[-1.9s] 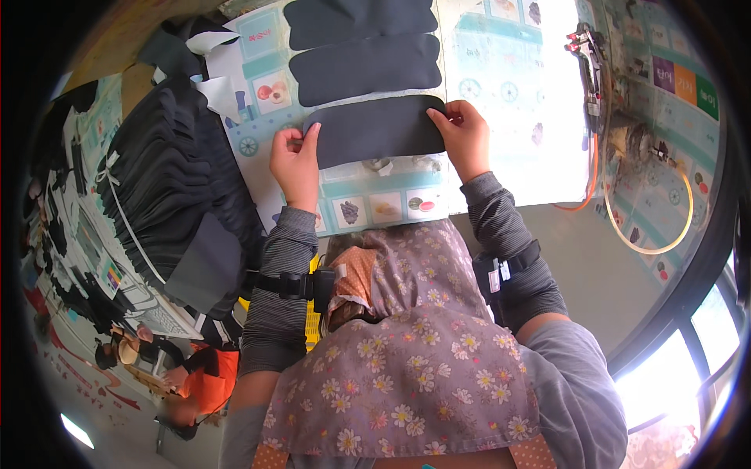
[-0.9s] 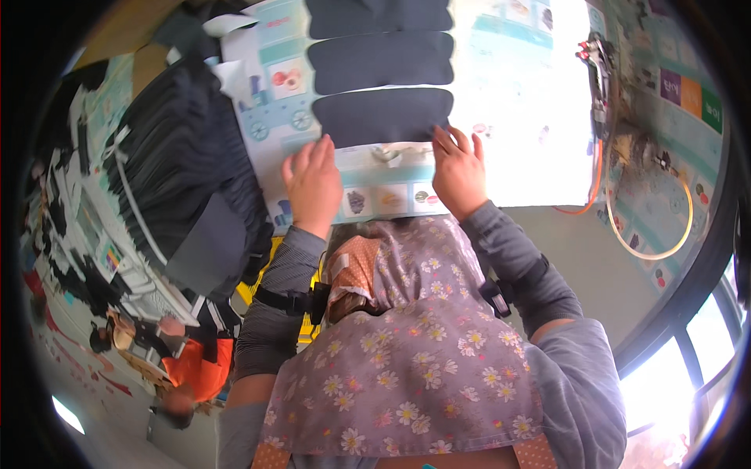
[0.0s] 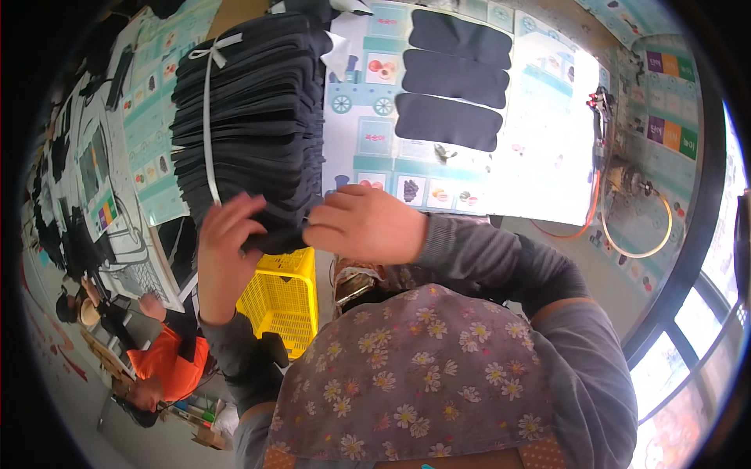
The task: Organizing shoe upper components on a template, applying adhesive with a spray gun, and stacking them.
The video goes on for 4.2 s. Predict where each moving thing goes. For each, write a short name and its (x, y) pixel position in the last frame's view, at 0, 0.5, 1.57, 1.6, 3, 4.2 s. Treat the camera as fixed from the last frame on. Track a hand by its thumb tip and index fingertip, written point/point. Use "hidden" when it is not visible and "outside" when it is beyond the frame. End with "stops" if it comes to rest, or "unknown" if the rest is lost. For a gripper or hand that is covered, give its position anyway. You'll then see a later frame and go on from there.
dark gray fabric piece: (279, 232) (430, 190) (428, 182) stops
tied bundle of dark fabric pieces: (250, 123) (250, 123) (250, 123) (250, 123) (272, 130) (276, 130)
left hand: (260, 241)/(256, 217) (386, 181)/(376, 183) (380, 224)/(388, 210) (375, 223)/(382, 208) (216, 58)/(212, 41) (209, 62)/(223, 64)
right hand: (338, 239)/(321, 229) (472, 197)/(474, 198) (464, 223)/(459, 214) (455, 217)/(451, 207) (243, 82)/(261, 35) (304, 64)/(305, 29)

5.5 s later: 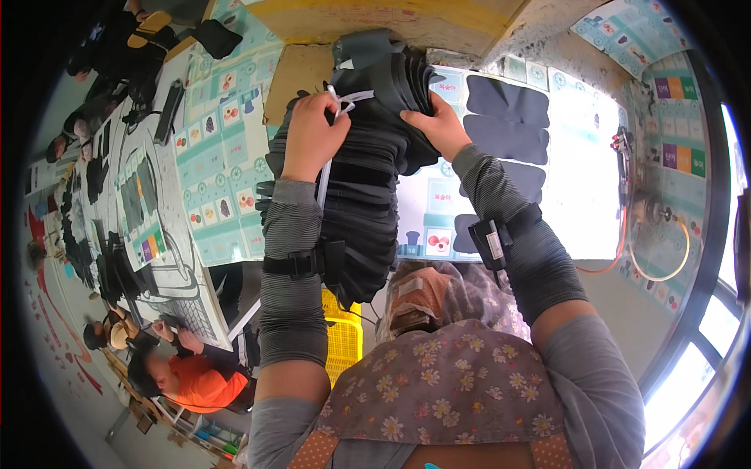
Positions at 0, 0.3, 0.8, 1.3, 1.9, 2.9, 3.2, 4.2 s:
tied bundle of dark fabric pieces: (356, 199) (356, 193) (356, 195) (417, 168) stops
small stack of dark fabric pieces: (405, 100) (392, 95) (454, 108) (493, 109) (327, 200) (332, 152) (323, 155) (332, 175)
left hand: (345, 112)/(333, 107) (343, 115)/(334, 109) (370, 120)/(367, 112) (323, 208)/(300, 182) (254, 260)/(240, 250) (342, 173)/(310, 148) (331, 189)/(312, 161) (297, 150)/(294, 145)
right hand: (404, 113)/(411, 97) (373, 115)/(399, 92) (467, 100)/(467, 95) (522, 115)/(519, 93) (318, 197)/(316, 148) (324, 136)/(337, 102) (361, 157)/(357, 123) (349, 154)/(349, 144)

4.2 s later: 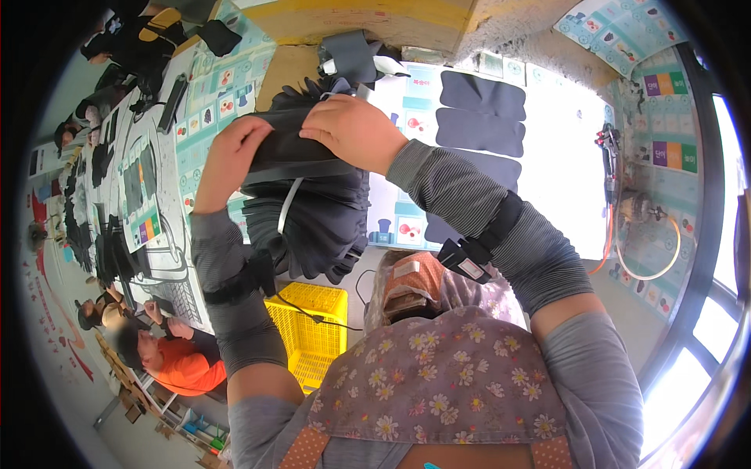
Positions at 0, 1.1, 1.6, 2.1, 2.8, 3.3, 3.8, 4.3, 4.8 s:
small stack of dark fabric pieces: (299, 158) (290, 140) stops
dark gray fabric piece: (293, 141) (567, 133) (549, 91) (566, 94) (566, 94) (566, 94) (559, 94) stops
dark gray fabric piece: hidden hidden hidden (587, 111) (561, 125) (551, 127) (562, 127) stops
left hand: (269, 135)/(267, 131) (538, 115)/(531, 106) (520, 77)/(514, 68) (589, 133)/(591, 127) (538, 114)/(532, 111) (520, 118)/(525, 100) (539, 165)/(547, 153) (362, 210)/(363, 188) (279, 183)/(280, 166)
right hand: (311, 137)/(312, 130) (591, 142)/(594, 136) (572, 97)/(579, 94) (592, 126)/(582, 120) (587, 132)/(590, 133) (577, 137)/(581, 126) (572, 108)/(571, 98) (508, 108)/(504, 99) (346, 179)/(336, 166)

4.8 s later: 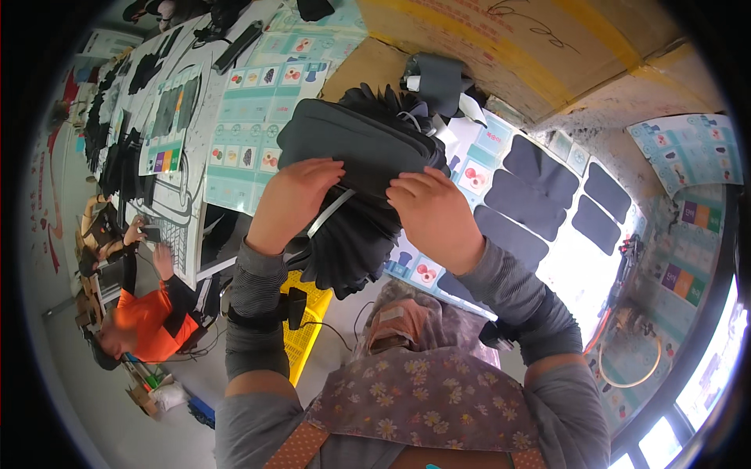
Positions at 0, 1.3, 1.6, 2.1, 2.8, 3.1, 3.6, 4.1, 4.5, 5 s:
dark gray fabric piece: (358, 158) (597, 258) (582, 257) stops
dark gray fabric piece: hidden hidden hidden hidden (365, 169) (365, 169) (359, 168) (528, 280) (553, 288) (554, 283)
left hand: (333, 185)/(342, 170) (567, 254)/(576, 251) (547, 255)/(555, 251) (544, 268)/(547, 258) (346, 165)/(342, 153) (354, 161)/(352, 151) (338, 180)/(336, 174) (500, 263)/(484, 265) (541, 274)/(529, 274) (537, 272)/(543, 264)
right hand: (402, 210)/(398, 194) (606, 283)/(609, 276) (591, 286)/(593, 279) (577, 289)/(579, 279) (384, 177)/(396, 161) (384, 174)/(397, 162) (381, 194)/(376, 179) (562, 294)/(568, 288) (577, 298)/(578, 302) (572, 298)/(582, 289)

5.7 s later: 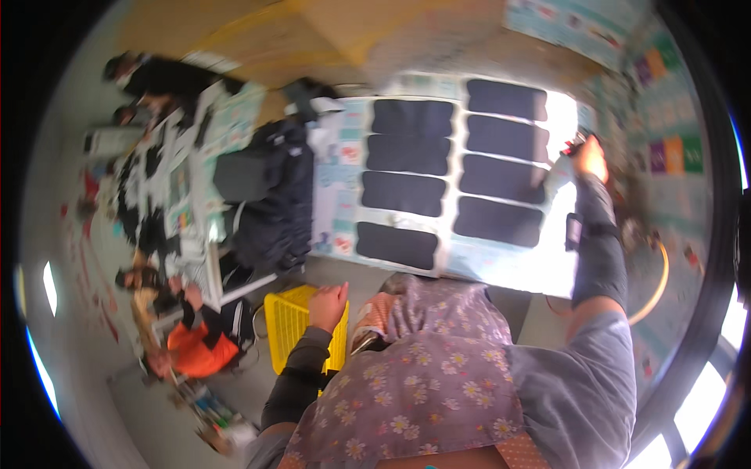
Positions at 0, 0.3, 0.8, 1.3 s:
adhesive spray gun: (581, 147) (583, 145) (585, 145) (605, 132)
left hand: (347, 286)/(339, 298) (340, 331)/(337, 340) (325, 332)/(329, 341) (338, 331)/(341, 340)
right hand: (579, 146)/(587, 145) (566, 154)/(589, 140) (584, 156)/(596, 150) (607, 147)/(605, 150)

